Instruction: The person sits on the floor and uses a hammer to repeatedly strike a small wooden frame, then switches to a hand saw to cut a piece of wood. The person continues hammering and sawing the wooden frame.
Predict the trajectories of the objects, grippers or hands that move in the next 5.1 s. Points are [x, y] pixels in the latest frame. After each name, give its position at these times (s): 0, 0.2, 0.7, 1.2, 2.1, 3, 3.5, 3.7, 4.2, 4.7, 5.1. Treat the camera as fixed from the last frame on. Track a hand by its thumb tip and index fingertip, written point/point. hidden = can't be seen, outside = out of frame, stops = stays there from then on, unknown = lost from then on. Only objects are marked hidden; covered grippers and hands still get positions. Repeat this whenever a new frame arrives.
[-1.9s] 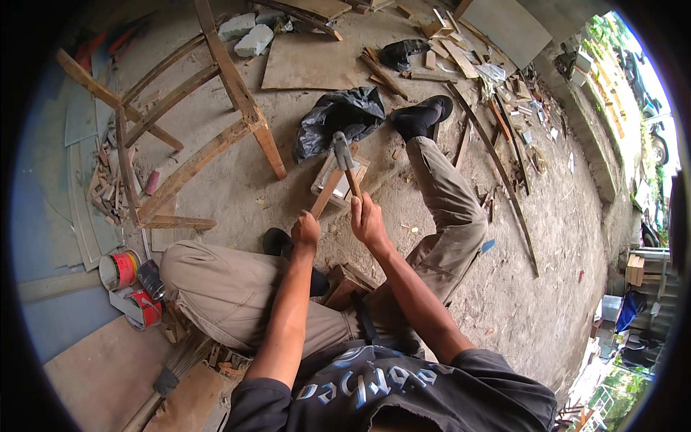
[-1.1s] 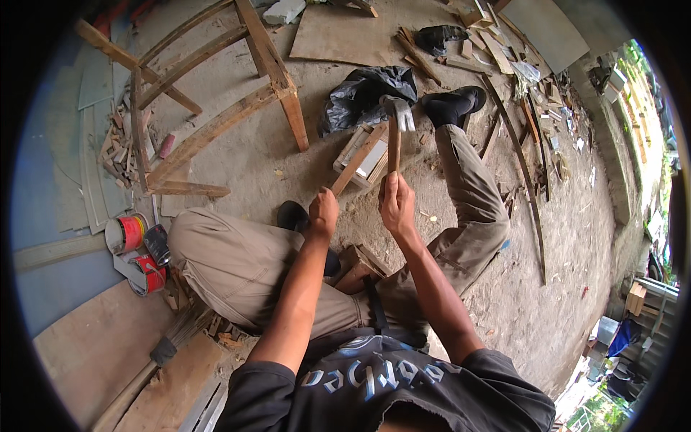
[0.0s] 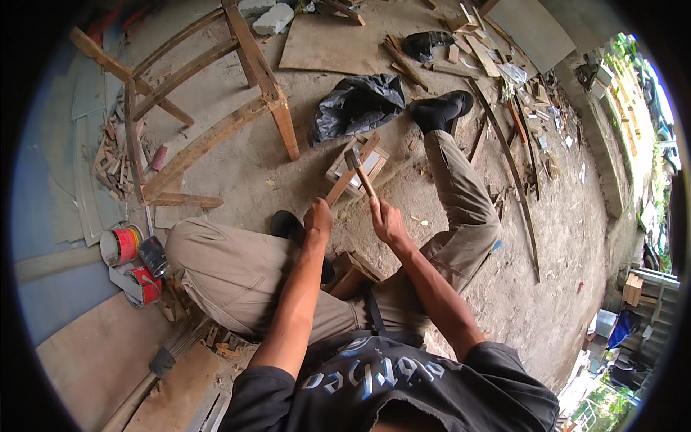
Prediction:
claw hammer with wooden handle: [365, 181] [360, 183] [371, 185] [395, 168] [390, 175] [385, 168] [388, 177] [382, 174] [372, 183] [385, 165] [392, 175]
right hand: [372, 200]/[378, 212] [368, 200]/[372, 216] [375, 201]/[379, 221] [393, 189]/[383, 202] [381, 189]/[380, 197] [383, 187]/[382, 197] [384, 195]/[385, 197] [382, 190]/[385, 206] [379, 201]/[387, 215] [389, 184]/[389, 203] [391, 193]/[388, 209]

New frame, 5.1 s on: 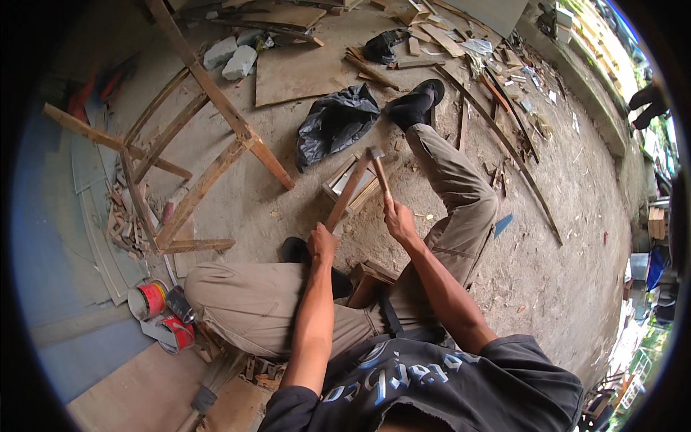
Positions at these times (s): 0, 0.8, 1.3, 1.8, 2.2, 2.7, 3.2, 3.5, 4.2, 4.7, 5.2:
claw hammer with wooden handle: [382, 179] [336, 163] [311, 189] [329, 201] [362, 210] [401, 195] [368, 182] [372, 138] [373, 194] [367, 194] [380, 185]
long wooden strip: [338, 211] [273, 198] [259, 201] [265, 209] [290, 218] [320, 182] [311, 185] [321, 189] [335, 200] stops
left hand: [329, 231]/[322, 227] [276, 201]/[291, 201] [259, 187]/[269, 168] [273, 192]/[289, 178] [307, 211]/[322, 194] [295, 222]/[287, 226] [302, 215]/[293, 235] [320, 208]/[308, 232] [327, 210]/[314, 205] [337, 180]/[336, 183] [347, 185]/[350, 188]
right hand: [385, 196]/[387, 212] [346, 190]/[343, 191] [331, 218]/[329, 223] [360, 222]/[374, 234] [397, 218]/[413, 228] [443, 214]/[424, 224] [378, 203]/[386, 216] [367, 159]/[369, 170] [379, 211]/[388, 215] [376, 213]/[387, 212] [382, 202]/[392, 211]

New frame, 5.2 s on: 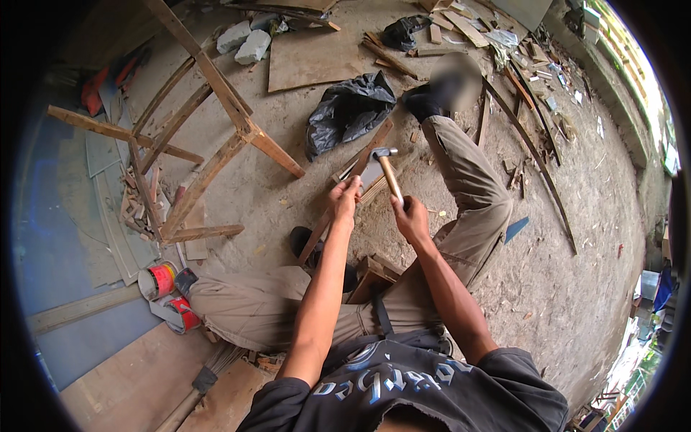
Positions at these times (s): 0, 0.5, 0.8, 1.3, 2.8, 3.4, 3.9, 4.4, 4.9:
claw hammer with wooden handle: [391, 178] [415, 173] [401, 175] [383, 176] [410, 162] [412, 162] [413, 163] [407, 161] [402, 163]
long wooden strip: [339, 198] [341, 194] [328, 189] [321, 190] [338, 195] [340, 199] stops
left hand: [357, 177]/[360, 180] [349, 196]/[331, 195] [329, 195]/[329, 208] [318, 192]/[329, 212] [336, 209]/[341, 217] [337, 212]/[340, 219] [337, 213]/[342, 223] [334, 211]/[340, 215] [332, 212]/[339, 217]
right hand: [392, 197]/[402, 206] [405, 188]/[409, 199] [392, 193]/[400, 200] [386, 197]/[385, 203] [434, 156]/[424, 176] [430, 156]/[432, 173] [428, 164]/[439, 171] [426, 158]/[436, 167] [419, 166]/[433, 170]

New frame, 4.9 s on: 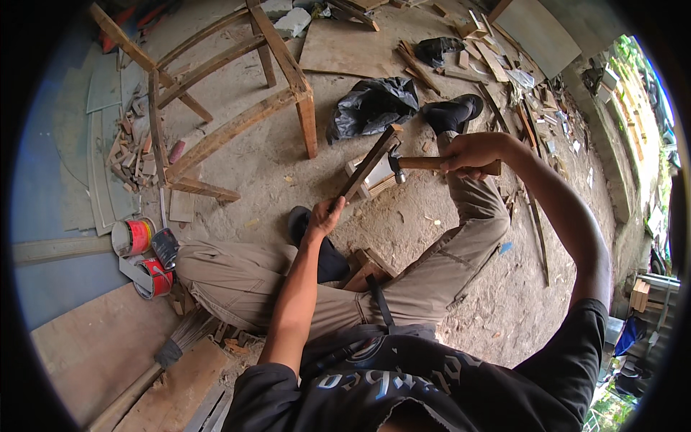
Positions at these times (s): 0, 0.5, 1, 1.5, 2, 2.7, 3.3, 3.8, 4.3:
claw hammer with wooden handle: [429, 163] [428, 163] [437, 156] [434, 165] [423, 191] [383, 189] [410, 185] [414, 181] [404, 184]
long wooden strip: [351, 187] [352, 188] [354, 186] [353, 184] [361, 184] [359, 174] [359, 174] [352, 161] [340, 164]
left hand: [342, 197]/[343, 205] [344, 199]/[344, 205] [338, 206]/[334, 225] [336, 205]/[322, 225] [344, 207]/[327, 224] [341, 170]/[341, 169] [395, 165]/[389, 165] [356, 164]/[348, 157] [335, 159]/[344, 169]
right hand: [444, 169]/[453, 175] [442, 163]/[448, 175] [458, 164]/[455, 175] [448, 183]/[450, 191] [423, 215]/[423, 216] [389, 217]/[398, 207] [407, 204]/[407, 208] [411, 200]/[407, 206] [415, 216]/[411, 200]

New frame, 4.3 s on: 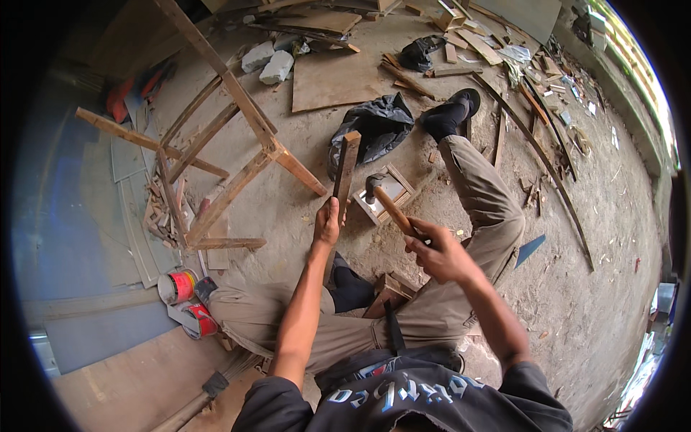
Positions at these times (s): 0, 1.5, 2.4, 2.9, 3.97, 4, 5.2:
claw hammer with wooden handle: [394, 211] [429, 189] [455, 232] [396, 208] [390, 205] [395, 203] [414, 201]
long wooden strip: [340, 200] [363, 213] [384, 234] [343, 199] [346, 199] [346, 199] [375, 153]
left hand: [332, 197]/[347, 203] [365, 238]/[363, 236] [367, 268]/[361, 268] [346, 237]/[347, 253] [381, 196]/[380, 188] [384, 190]/[381, 180] [345, 190]/[356, 196]
right hand: [409, 241]/[407, 224] [464, 204]/[449, 197] [478, 254]/[501, 272] [391, 232]/[388, 246] [390, 221]/[394, 236] [393, 219]/[395, 234] [405, 210]/[402, 225]

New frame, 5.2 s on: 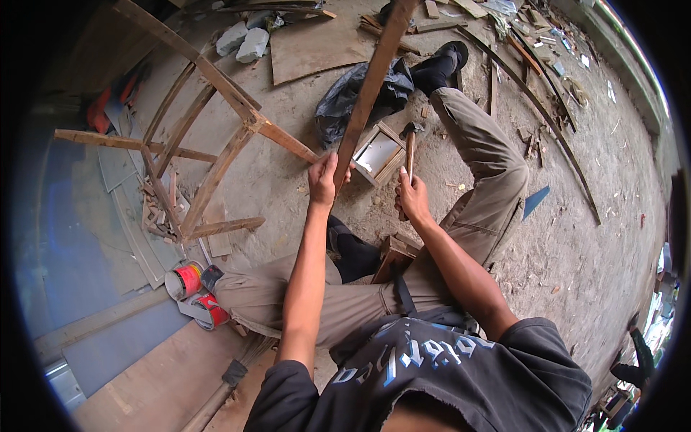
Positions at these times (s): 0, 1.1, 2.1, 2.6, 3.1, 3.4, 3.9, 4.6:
claw hammer with wooden handle: [410, 158] [428, 176] [429, 164] stops
long wooden strip: [362, 110] [346, 139] [353, 146] [345, 176] [388, 191] [388, 191] [356, 187] [333, 185]
hand saw with orange handle: [533, 202] [533, 202] [533, 202] [533, 202] [533, 202] [517, 216] [524, 217] [472, 155]
left hand: [335, 153]/[348, 159] [354, 151]/[337, 148] [320, 199]/[311, 187] [320, 205]/[314, 194] [446, 130]/[443, 124] [511, 150]/[510, 145] [453, 113]/[448, 108] [385, 183]/[361, 139]
right hand: [402, 168]/[401, 183] [420, 173]/[421, 178] [439, 129]/[444, 124] [414, 133]/[410, 136] [509, 147]/[502, 143] [489, 213]/[492, 216] [497, 230]/[506, 228] [483, 202]/[472, 211]

